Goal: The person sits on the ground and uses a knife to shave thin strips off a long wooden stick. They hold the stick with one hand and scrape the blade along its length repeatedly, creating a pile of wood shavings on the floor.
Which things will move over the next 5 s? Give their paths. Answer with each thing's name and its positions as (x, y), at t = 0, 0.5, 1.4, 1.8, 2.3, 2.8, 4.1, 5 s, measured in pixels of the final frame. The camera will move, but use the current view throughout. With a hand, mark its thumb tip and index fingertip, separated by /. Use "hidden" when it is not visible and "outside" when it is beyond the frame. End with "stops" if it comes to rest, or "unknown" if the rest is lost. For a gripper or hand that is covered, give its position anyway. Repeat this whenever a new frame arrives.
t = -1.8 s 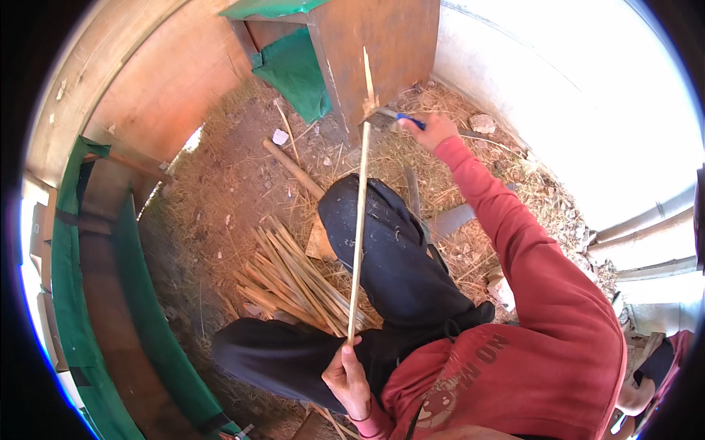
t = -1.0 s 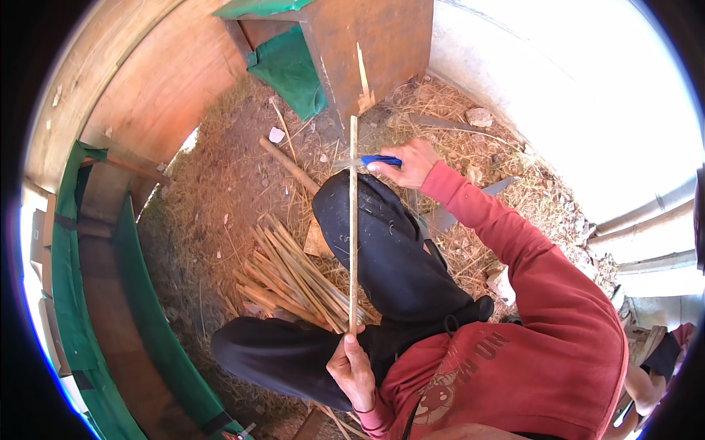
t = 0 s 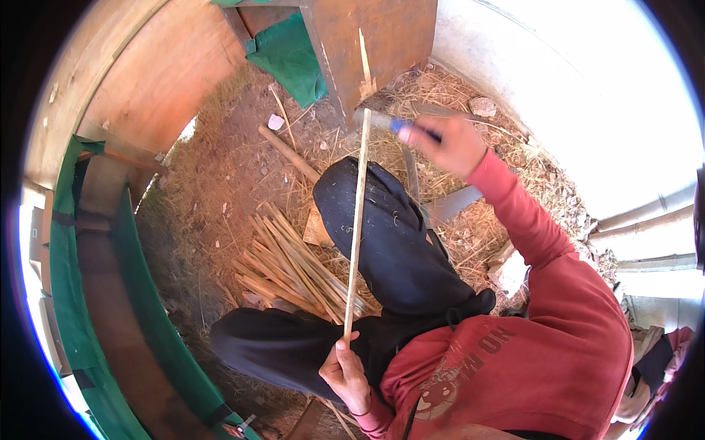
long pale wooden stick: (357, 223) (359, 213) (326, 207) (332, 204) (331, 214) (313, 218) (310, 213) (301, 214)
blue-handled utility knife: (399, 126) (378, 205) (364, 202) (364, 237) (355, 222) (342, 285) (331, 249) (329, 275)
left hand: (337, 341)/(356, 337) (347, 325)/(360, 317) (318, 347)/(340, 337) (326, 332)/(343, 320) (329, 333)/(342, 322) (318, 340)/(334, 326) (317, 309)/(331, 300) (312, 320)/(328, 310)
right hand: (403, 138)/(414, 140) (384, 217)/(395, 205) (375, 220)/(382, 200) (375, 250)/(385, 233) (364, 234)/(369, 217) (354, 292)/(363, 273) (341, 259)/(344, 235) (343, 284)/(343, 260)

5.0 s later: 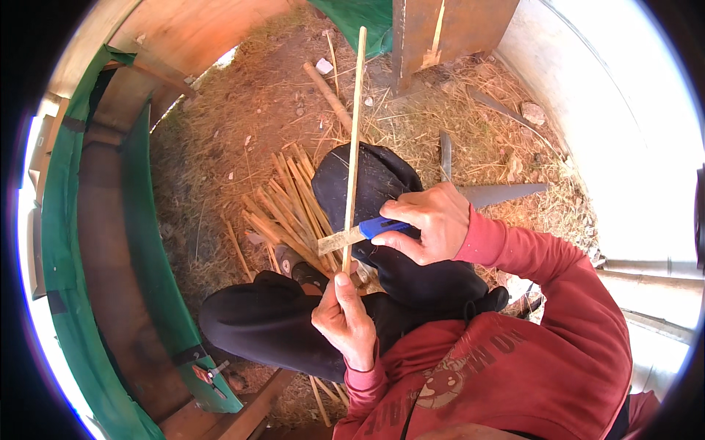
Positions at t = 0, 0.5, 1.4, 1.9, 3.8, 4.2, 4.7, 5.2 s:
long pale wooden stick: (354, 156) (354, 152) (359, 156) (358, 156) (238, 144) (332, 223) (390, 193) (366, 177)
blue-handled utility knife: (370, 229) (448, 80) (387, 176) (417, 83) (422, 192) (445, 159) (387, 232) (409, 208)
left hand: (338, 275)/(354, 267) (332, 279)/(353, 270) (330, 285)/(353, 277) (333, 287)/(355, 278) (291, 243)/(252, 188) (297, 302)/(278, 274) (349, 288)/(344, 265) (386, 300)/(397, 295)
right hand: (383, 243)/(389, 217) (450, 92)/(462, 101) (397, 192)/(407, 178) (418, 91)/(431, 98) (406, 200)/(395, 185) (418, 169)/(415, 152) (371, 258)/(368, 228) (415, 221)/(427, 200)

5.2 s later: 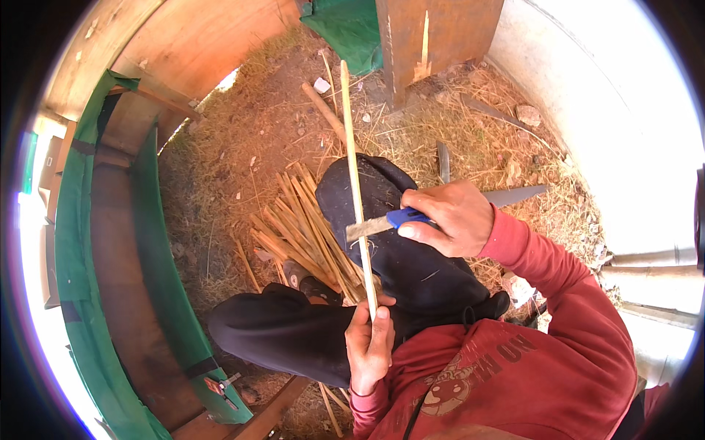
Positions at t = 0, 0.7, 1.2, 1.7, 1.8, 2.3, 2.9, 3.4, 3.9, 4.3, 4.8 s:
long pale wooden stick: (357, 192) (341, 194) (363, 197) (346, 225) (339, 221) (371, 225) (364, 239) (352, 224) (366, 222) (369, 225) (341, 223)
blue-handled utility knife: (397, 219) (364, 190) (383, 86) (462, 45) (432, 77) (378, 171) (477, 8) (375, 138) (373, 131) (448, 33) (373, 140)
left hand: (381, 307)/(392, 302) (377, 312)/(383, 315) (382, 326)/(385, 334) (363, 365)/(364, 365) (361, 352)/(362, 354) (368, 350)/(384, 363) (368, 369)/(376, 376) (361, 351)/(373, 361) (355, 346)/(376, 360) (363, 350)/(379, 361) (353, 350)/(365, 361)
right hand: (402, 231)/(414, 210) (376, 197)/(392, 182) (380, 103)/(395, 94) (446, 50)/(456, 70) (431, 78)/(436, 89) (385, 184)/(389, 166) (455, 21)/(464, 30) (380, 143)/(391, 136) (377, 139)/(386, 132) (430, 44)/(453, 53) (379, 153)/(390, 143)

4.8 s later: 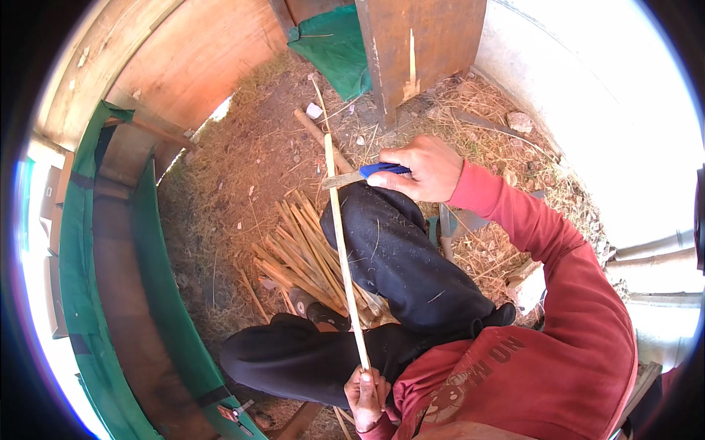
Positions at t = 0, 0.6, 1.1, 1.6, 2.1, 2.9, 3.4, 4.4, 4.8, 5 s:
long pale wooden stick: (343, 253) (369, 240) (380, 244) (372, 254) (366, 242) (373, 243) (382, 250) (346, 222) (331, 204) (353, 202)
blue-handled utility knife: (368, 172) (379, 94) (392, 165) (414, 99) (368, 146) (385, 140) (390, 185) (376, 246) (361, 218) (410, 87)
left hand: (364, 375)/(377, 383) (378, 362)/(392, 374) (384, 367)/(399, 379) (376, 372)/(396, 384) (376, 361)/(397, 375) (387, 369)/(402, 379) (387, 370)/(407, 379) (358, 312)/(383, 329) (337, 272)/(362, 289) (348, 300)/(375, 324)
right hand: (375, 185)/(385, 172) (386, 104)/(403, 110) (396, 173)/(404, 168) (410, 102)/(416, 111) (380, 147)/(396, 135) (386, 143)/(402, 136) (395, 197)/(407, 185) (383, 256)/(407, 236) (368, 226)/(387, 203) (400, 118)/(424, 119)

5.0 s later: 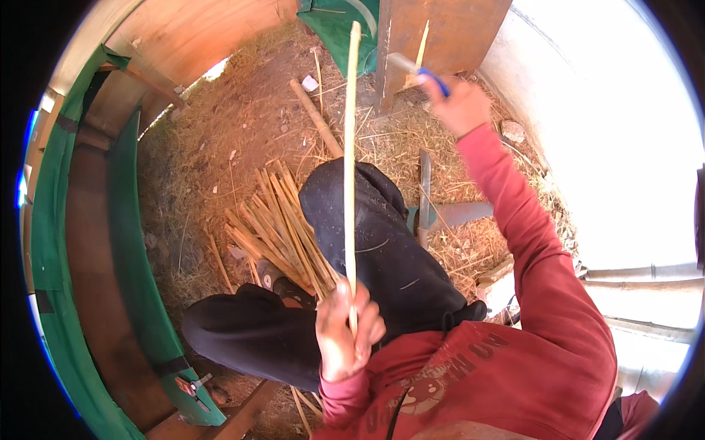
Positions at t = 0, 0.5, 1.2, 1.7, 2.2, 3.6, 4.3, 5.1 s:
long pale wooden stick: (349, 170) (358, 188) (350, 183) (351, 187) (331, 189) (314, 206) (343, 192) (362, 215)
blue-handled utility knife: (422, 73) (368, 212) (389, 176) (389, 122) (402, 155) (463, 43) (370, 221) (419, 69)
left hand: (329, 273)/(353, 301) (343, 269)/(363, 296) (351, 294)/(364, 289) (352, 316)/(360, 324) (334, 329)/(339, 340) (331, 344)/(338, 354) (358, 332)/(359, 341) (367, 353)/(364, 360)
right hand: (407, 99)/(428, 106) (376, 227)/(397, 209) (397, 183)/(405, 174) (394, 135)/(407, 127) (414, 162)/(418, 151) (467, 50)/(472, 66) (385, 228)/(395, 207) (418, 75)/(428, 83)

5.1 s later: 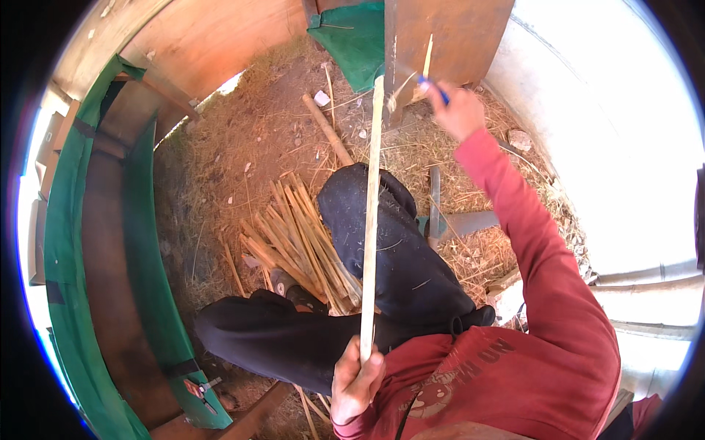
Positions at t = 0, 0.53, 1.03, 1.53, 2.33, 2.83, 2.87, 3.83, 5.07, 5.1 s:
long pale wooden stick: (371, 220) (323, 202) (332, 192) (339, 199) (339, 213) (351, 215) (357, 220) (378, 232) (361, 217) (360, 219)
blue-handled utility knife: (423, 81) (384, 183) (369, 182) (365, 200) (357, 154) (441, 84) (426, 108) (434, 77) (370, 163) (373, 142)
left hand: (375, 351)/(373, 359) (358, 322)/(360, 324) (364, 321)/(367, 306) (363, 327)/(367, 324) (353, 347)/(361, 350) (355, 360)/(361, 352) (360, 356)/(365, 349) (363, 353)/(370, 358) (356, 337)/(365, 354) (357, 336)/(365, 354)
right hand: (422, 88)/(433, 95) (386, 208)/(400, 189) (373, 210)/(388, 195) (376, 200)/(387, 187) (367, 165)/(379, 146) (442, 99)/(446, 100) (429, 123)/(434, 119) (422, 83)/(437, 95) (380, 162)/(392, 153) (380, 154)/(395, 147)

